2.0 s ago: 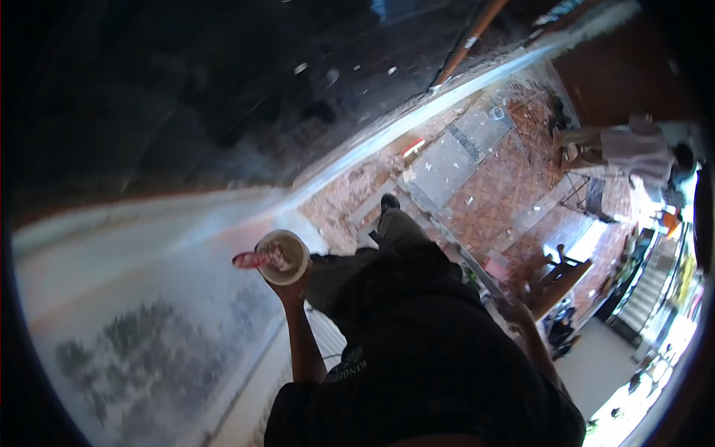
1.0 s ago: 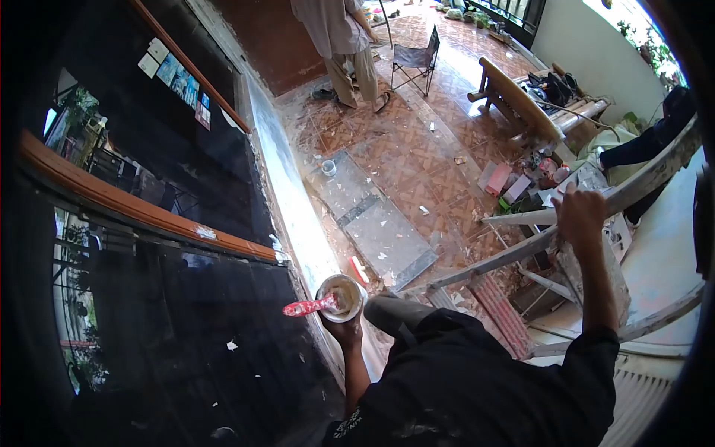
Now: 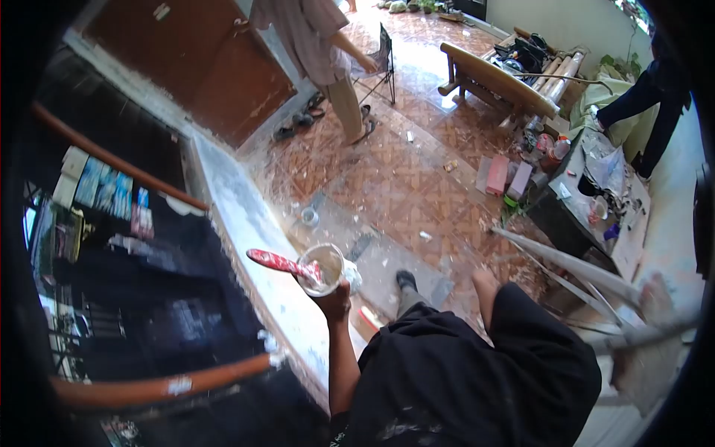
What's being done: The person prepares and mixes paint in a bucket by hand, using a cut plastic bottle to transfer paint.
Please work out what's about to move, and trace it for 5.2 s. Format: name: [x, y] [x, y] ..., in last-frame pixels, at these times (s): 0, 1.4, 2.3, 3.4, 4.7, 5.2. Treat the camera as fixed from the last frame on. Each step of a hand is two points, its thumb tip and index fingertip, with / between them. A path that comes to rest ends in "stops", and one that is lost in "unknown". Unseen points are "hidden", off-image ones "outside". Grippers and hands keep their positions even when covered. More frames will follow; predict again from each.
white plastic paint cup: [324, 270] [454, 44] [444, 21] outside outside outside
red-handled paintbrush: [284, 265] [455, 33] [448, 15] outside outside outside
left hand: [349, 283]/[297, 266] [446, 38]/[447, 38] [438, 28]/[443, 31] outside outside outside
right hand: [469, 268]/[477, 273] [450, 52]/[455, 50] [437, 23]/[447, 20] outside outside outside

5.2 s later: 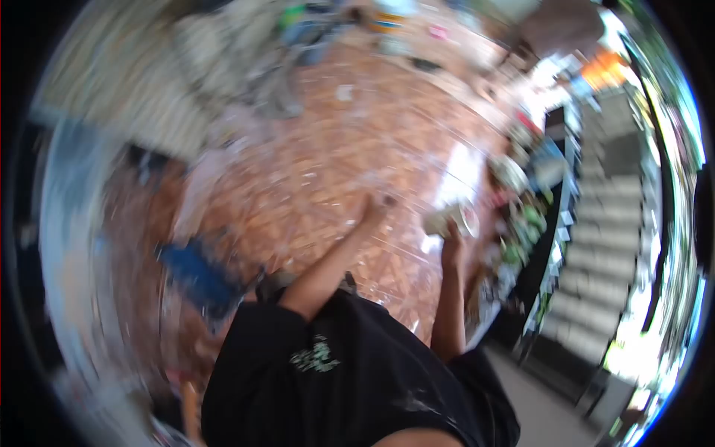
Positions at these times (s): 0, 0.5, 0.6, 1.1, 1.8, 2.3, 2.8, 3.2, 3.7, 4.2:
white plastic paint cup: [451, 221] [534, 136] [539, 120] [558, 68] [549, 28] [539, 23] [520, 1] outside [474, 4] outside
red-handled paintbrush: [489, 202] [563, 117] [567, 109] [579, 64] [563, 27] [550, 21] outside outside [480, 2] outside
left hand: [396, 195]/[400, 196] [443, 81]/[476, 94] [451, 59]/[480, 74] [497, 9]/[505, 17] [367, 13]/[361, 20] [386, 16]/[384, 25] [413, 4]/[408, 9] outside outside outside
right hand: [450, 221]/[461, 209] [550, 138]/[538, 121] [555, 123]/[544, 110] [573, 71]/[565, 66] [543, 25]/[554, 31] [533, 19]/[544, 25] outside/[524, 2] outside [470, 3]/[478, 4] outside

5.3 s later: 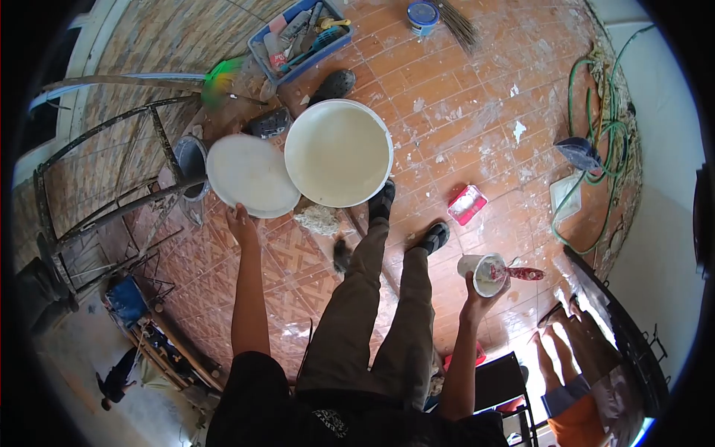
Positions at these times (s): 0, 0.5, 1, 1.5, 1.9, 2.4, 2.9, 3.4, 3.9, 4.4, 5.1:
white plastic paint cup: [485, 274] [471, 248] [447, 232] [450, 198] [463, 188] [503, 210] [529, 224] [544, 227] [546, 218] [552, 219] [547, 214]
red-handled paintbrush: [517, 273] [502, 246] [468, 227] [458, 163] [450, 130] [511, 161] [541, 186] [559, 194] [568, 184] [575, 201] [564, 184]
round white bucket lid: [252, 175] [290, 192] [287, 205] [287, 205] [287, 205] [287, 205] [287, 205] [287, 205] [287, 205] hidden hidden
left hand: [238, 202]/[236, 200] [297, 202]/[289, 201] [385, 237]/[381, 209] [459, 224]/[444, 181] [461, 201]/[457, 157] [494, 228]/[479, 187] [525, 248]/[514, 203] [544, 242]/[538, 208] [546, 234]/[536, 185] [547, 234]/[547, 195] [541, 241]/[543, 187]
right hand: [469, 274]/[505, 268] [453, 253]/[488, 245] [433, 237]/[459, 221] [459, 234]/[475, 210] [502, 251]/[505, 250] [504, 238]/[528, 223] [543, 247]/[540, 232] [562, 242]/[550, 231] [547, 239]/[563, 218] [542, 245]/[561, 223] [544, 234]/[563, 230]

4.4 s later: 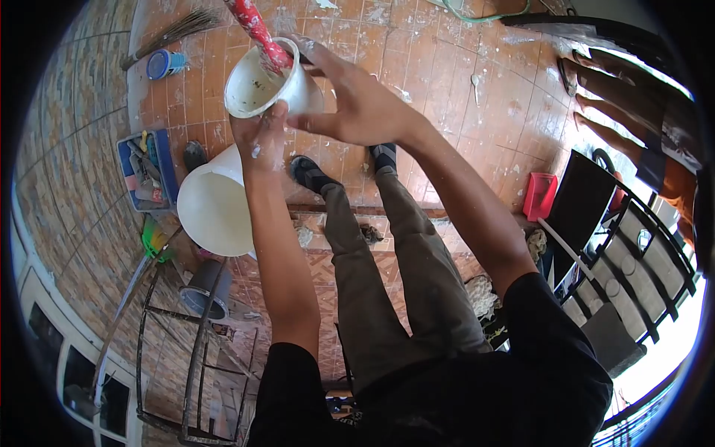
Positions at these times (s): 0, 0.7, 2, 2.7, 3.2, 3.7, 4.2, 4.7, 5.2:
white plastic paint cup: [271, 83] [253, 95] [224, 137] [247, 119] [260, 114] [280, 87] [266, 80] [252, 84] [237, 90]
red-handled paintbrush: [257, 30] [210, 62] [175, 117] [231, 63] [239, 98] [232, 87] [186, 54] [177, 69] [169, 76]
left hand: [280, 106]/[259, 66] [289, 120]/[237, 77] [249, 154]/[206, 119] [260, 150]/[219, 111] [274, 142]/[237, 97] [293, 117]/[251, 73] [290, 97]/[235, 64] [278, 83]/[230, 70] [264, 90]/[219, 76]
right hand: [296, 121]/[288, 64] [287, 106]/[298, 65] [254, 164]/[240, 107] [265, 159]/[250, 63] [272, 131]/[289, 64] [299, 128]/[322, 59] [311, 101]/[335, 61] [306, 92]/[309, 58] [287, 104]/[291, 67]

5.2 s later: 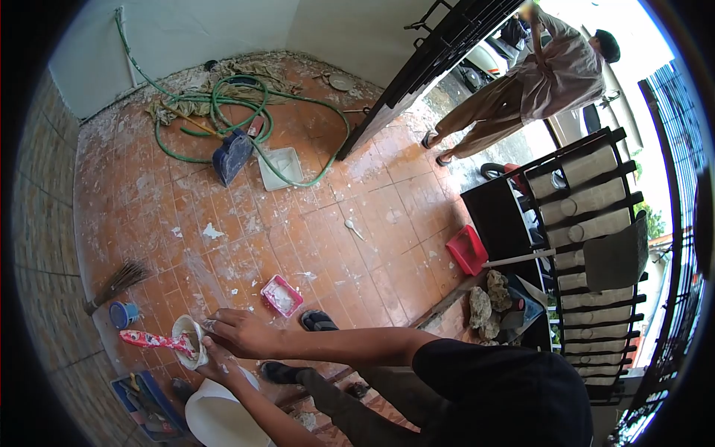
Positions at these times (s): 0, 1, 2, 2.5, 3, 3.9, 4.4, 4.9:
red-handled paintbrush: [155, 341] [154, 357] [135, 348] [145, 368] [147, 377] [155, 374] [158, 373] [154, 367]
left hand: [204, 337]/[178, 333] [200, 344]/[181, 345] [176, 373]/[167, 337] [188, 366]/[165, 332] [180, 362]/[165, 332] [192, 354]/[174, 342] [211, 377]/[178, 343] [207, 361]/[174, 336]
right hand: [217, 343]/[209, 326] [225, 352]/[213, 336] [216, 359]/[201, 324] [219, 332]/[214, 319] [217, 348]/[218, 337] [222, 353]/[206, 337] [220, 363]/[201, 332] [220, 353]/[210, 340]

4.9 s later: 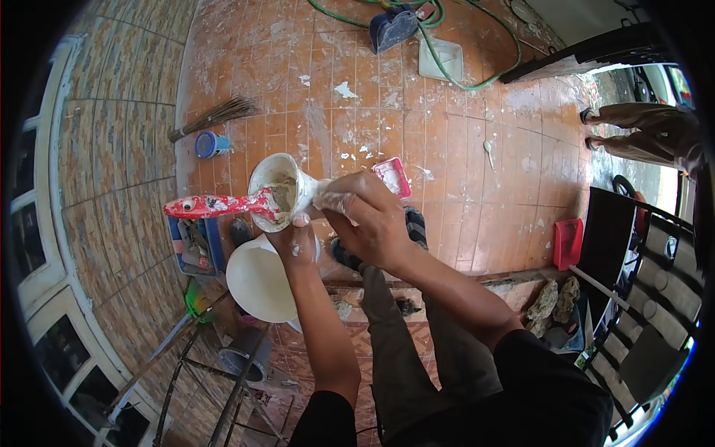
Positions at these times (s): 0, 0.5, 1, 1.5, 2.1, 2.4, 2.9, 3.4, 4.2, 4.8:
white plastic paint cup: [285, 193] [286, 192] [284, 205] [277, 205] [287, 190] [275, 201] [306, 172] [302, 182] [268, 213] [258, 222]
red-handled paintbrush: [222, 206] [235, 176] [225, 192] [228, 179] [233, 170] [222, 195] [253, 174] [262, 174] [252, 201] [233, 222]
left hand: [304, 221]/[268, 175] [314, 217]/[277, 174] [293, 223]/[253, 180] [295, 225]/[250, 177] [309, 223]/[253, 187] [282, 211]/[248, 183] [324, 217]/[266, 159] [327, 193]/[282, 171] [300, 232]/[251, 195] [290, 230]/[238, 212]
right hand: [324, 215]/[322, 195] [312, 215]/[306, 174] [333, 198]/[321, 176] [315, 202]/[310, 186] [317, 207]/[317, 187] [324, 195]/[320, 187] [315, 207]/[324, 161] [333, 195]/[334, 184] [297, 232]/[287, 205] [317, 199]/[305, 188]

